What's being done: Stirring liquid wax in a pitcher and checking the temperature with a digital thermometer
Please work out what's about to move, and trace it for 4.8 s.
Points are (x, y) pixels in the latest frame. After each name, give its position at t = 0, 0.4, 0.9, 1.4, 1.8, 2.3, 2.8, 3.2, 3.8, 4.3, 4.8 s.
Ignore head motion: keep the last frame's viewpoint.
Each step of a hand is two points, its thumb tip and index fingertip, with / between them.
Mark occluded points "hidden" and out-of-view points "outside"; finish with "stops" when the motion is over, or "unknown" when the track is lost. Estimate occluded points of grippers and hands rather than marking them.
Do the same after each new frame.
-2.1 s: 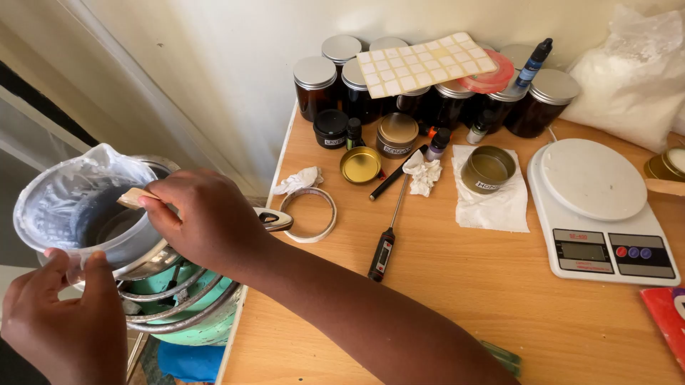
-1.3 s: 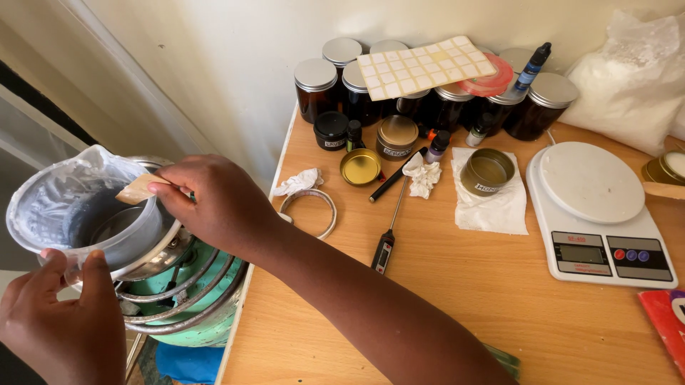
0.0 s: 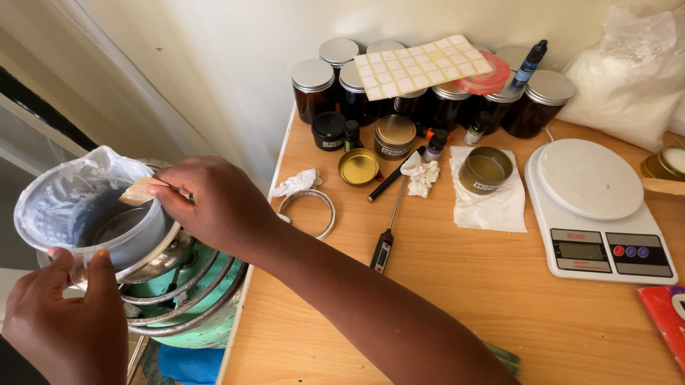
translucent plastic pitcher: (92, 213) (97, 213) (102, 214) stops
flat wooden stirring stick: (144, 190) (143, 196) (144, 197) (145, 198) (145, 198) (152, 200) (141, 204) (149, 212) (142, 177) (158, 193) (156, 205)
left hand: (94, 257)/(82, 261) (98, 257)/(84, 261) (104, 258)/(84, 257) (109, 257)/(90, 255) (116, 259)/(92, 250) (110, 273)/(86, 262) stops
right hand: (156, 189)/(168, 200) (152, 194)/(163, 204) (152, 195)/(154, 199) (154, 196)/(158, 204) (153, 197)/(157, 202) (156, 201)/(167, 211) (156, 202)/(184, 218) (158, 209)/(199, 216) (158, 174)/(199, 196) (171, 191)/(193, 207) (167, 205)/(200, 215)

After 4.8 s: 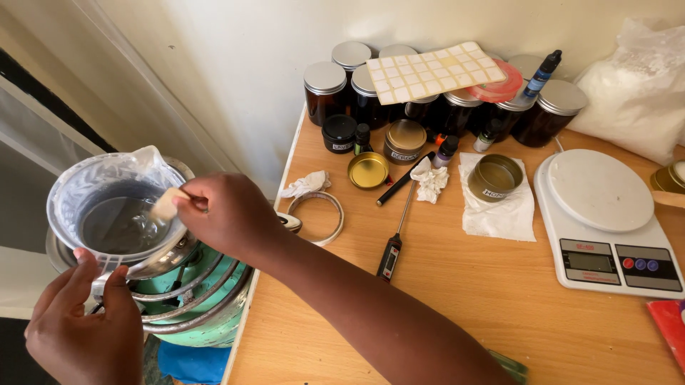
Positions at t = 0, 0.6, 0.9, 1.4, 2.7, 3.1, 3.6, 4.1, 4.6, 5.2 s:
translucent plastic pitcher: (118, 207) (116, 209) (114, 212) (111, 213) (115, 203) (106, 199) (111, 205) stops
flat wooden stirring stick: (170, 203) (152, 178) (148, 181) (150, 188) (147, 203) (142, 204) (145, 206) (145, 213) stops
left hand: (115, 270)/(92, 255) (113, 272)/(87, 255) (104, 277)/(78, 256) (86, 283)/(68, 255) (117, 258)/(111, 267) (113, 260)/(75, 238) (105, 256)/(83, 239) (109, 259)/(87, 239) stops
right hand: (181, 203)/(213, 215) (167, 177)/(205, 201) (161, 183)/(174, 196) (161, 191)/(163, 194) (159, 205)/(152, 203) (154, 206)/(153, 206) (153, 211)/(148, 208) (152, 216)/(157, 223) (153, 218)/(153, 221) (151, 220)/(151, 221)

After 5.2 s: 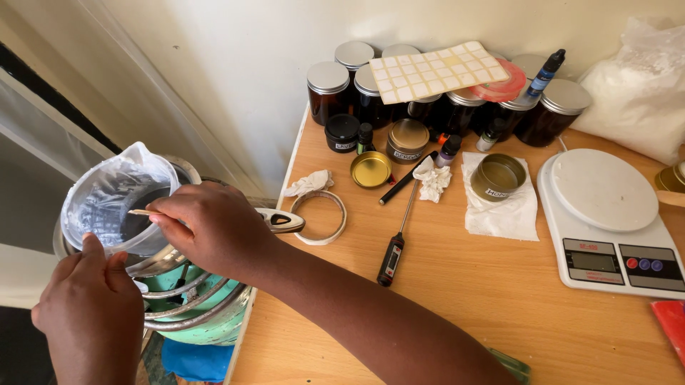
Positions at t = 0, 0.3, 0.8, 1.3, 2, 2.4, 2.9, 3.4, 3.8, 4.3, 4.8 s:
translucent plastic pitcher: (121, 203) (108, 199) (117, 211) (117, 210) (117, 208) (101, 212) (102, 208) (119, 207) (126, 205) stops
flat wooden stirring stick: (147, 213) (144, 195) (173, 204) (171, 202) (159, 194) (148, 193) (145, 191) (151, 198) (157, 195) stops
left hand: (114, 259)/(91, 236) (102, 267)/(72, 241) (97, 273)/(55, 242) (96, 275)/(60, 239) (103, 271)/(55, 240) (110, 256)/(72, 237) (108, 248)/(98, 236) (121, 249)/(99, 229) (130, 245)/(103, 221) (128, 246)/(105, 223) (127, 251)/(103, 226)
right hand: (156, 217)/(155, 218) (154, 202)/(147, 194) (182, 207)/(195, 219) (182, 206)/(208, 226) (175, 194)/(208, 210) (164, 195)/(194, 212) (163, 193)/(191, 212) (167, 200)/(195, 214) (173, 199)/(194, 213) stops

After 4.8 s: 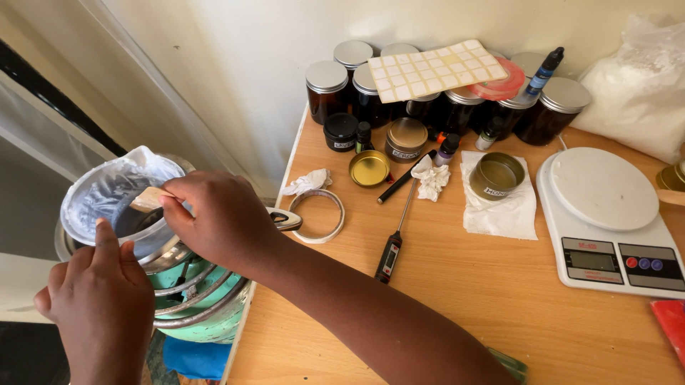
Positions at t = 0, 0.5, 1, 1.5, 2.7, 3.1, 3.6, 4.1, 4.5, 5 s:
flat wooden stirring stick: (154, 198) (154, 197) (153, 195) (160, 190) (161, 194) (156, 198) (144, 180) (136, 188) (126, 183) (197, 209)
left hand: (127, 249)/(103, 224) (121, 249)/(100, 227) (124, 252)/(102, 223) (104, 264)/(60, 232) (93, 277)/(61, 232) (95, 279)/(63, 231) (91, 277)/(57, 233) (91, 277)/(53, 236) (88, 279)/(57, 237) (89, 273)/(58, 233)
right hand: (171, 198)/(194, 213) (170, 198)/(194, 211) (170, 195)/(194, 211) (177, 194)/(191, 207) (178, 196)/(208, 216) (174, 195)/(204, 208) (163, 190)/(154, 184) (154, 196)/(142, 189) (140, 190)/(130, 181) (217, 216)/(230, 230)

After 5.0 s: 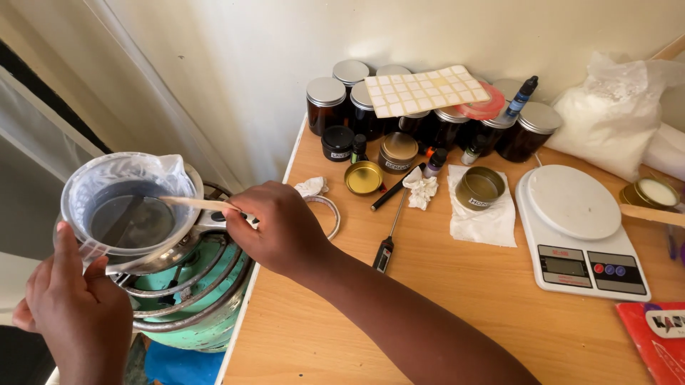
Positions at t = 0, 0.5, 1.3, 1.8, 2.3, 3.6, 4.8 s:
flat wooden stirring stick: (210, 204) (213, 192) (373, 131) (359, 128) (357, 135) (352, 133) (352, 133)
black digital probe thermometer: (384, 255) (384, 255) (384, 255) (384, 255) (384, 255) (390, 122) (235, 124)
left hand: (91, 268)/(63, 227) (92, 266)/(60, 227) (94, 258)/(67, 242) (99, 257)/(70, 242) (105, 257)/(76, 242) (106, 256)/(73, 240) (117, 255)/(90, 238)
right hand: (228, 211)/(238, 226) (260, 206)/(254, 199) (412, 143)/(411, 143) (397, 129)/(395, 131) (397, 124)/(399, 131) (377, 138)/(389, 92) (253, 114)/(257, 99)

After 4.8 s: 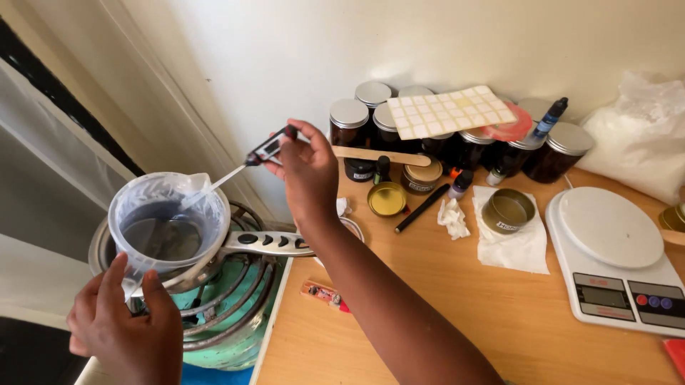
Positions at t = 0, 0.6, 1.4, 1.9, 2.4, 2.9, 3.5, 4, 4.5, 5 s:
translucent plastic pitcher: (167, 221) (164, 225) (166, 226) (164, 227) (151, 227) (161, 228) stops
black digital probe thermometer: (265, 150) (231, 195) (226, 200) (229, 201) (223, 200) (219, 206) stops
left hand: (150, 277)/(125, 260) (154, 280)/(128, 269) (137, 297)/(128, 269) (134, 304)/(124, 270) (128, 307)/(111, 266) (135, 308)/(122, 263) (135, 311)/(122, 261) (134, 304)/(125, 263) (136, 303)/(125, 263) (134, 309)/(125, 265)
right hand: (283, 140)/(287, 125) (239, 190)/(240, 169) (234, 195)/(235, 177) (238, 194)/(239, 178) (231, 196)/(233, 176) (228, 202)/(226, 182) stops

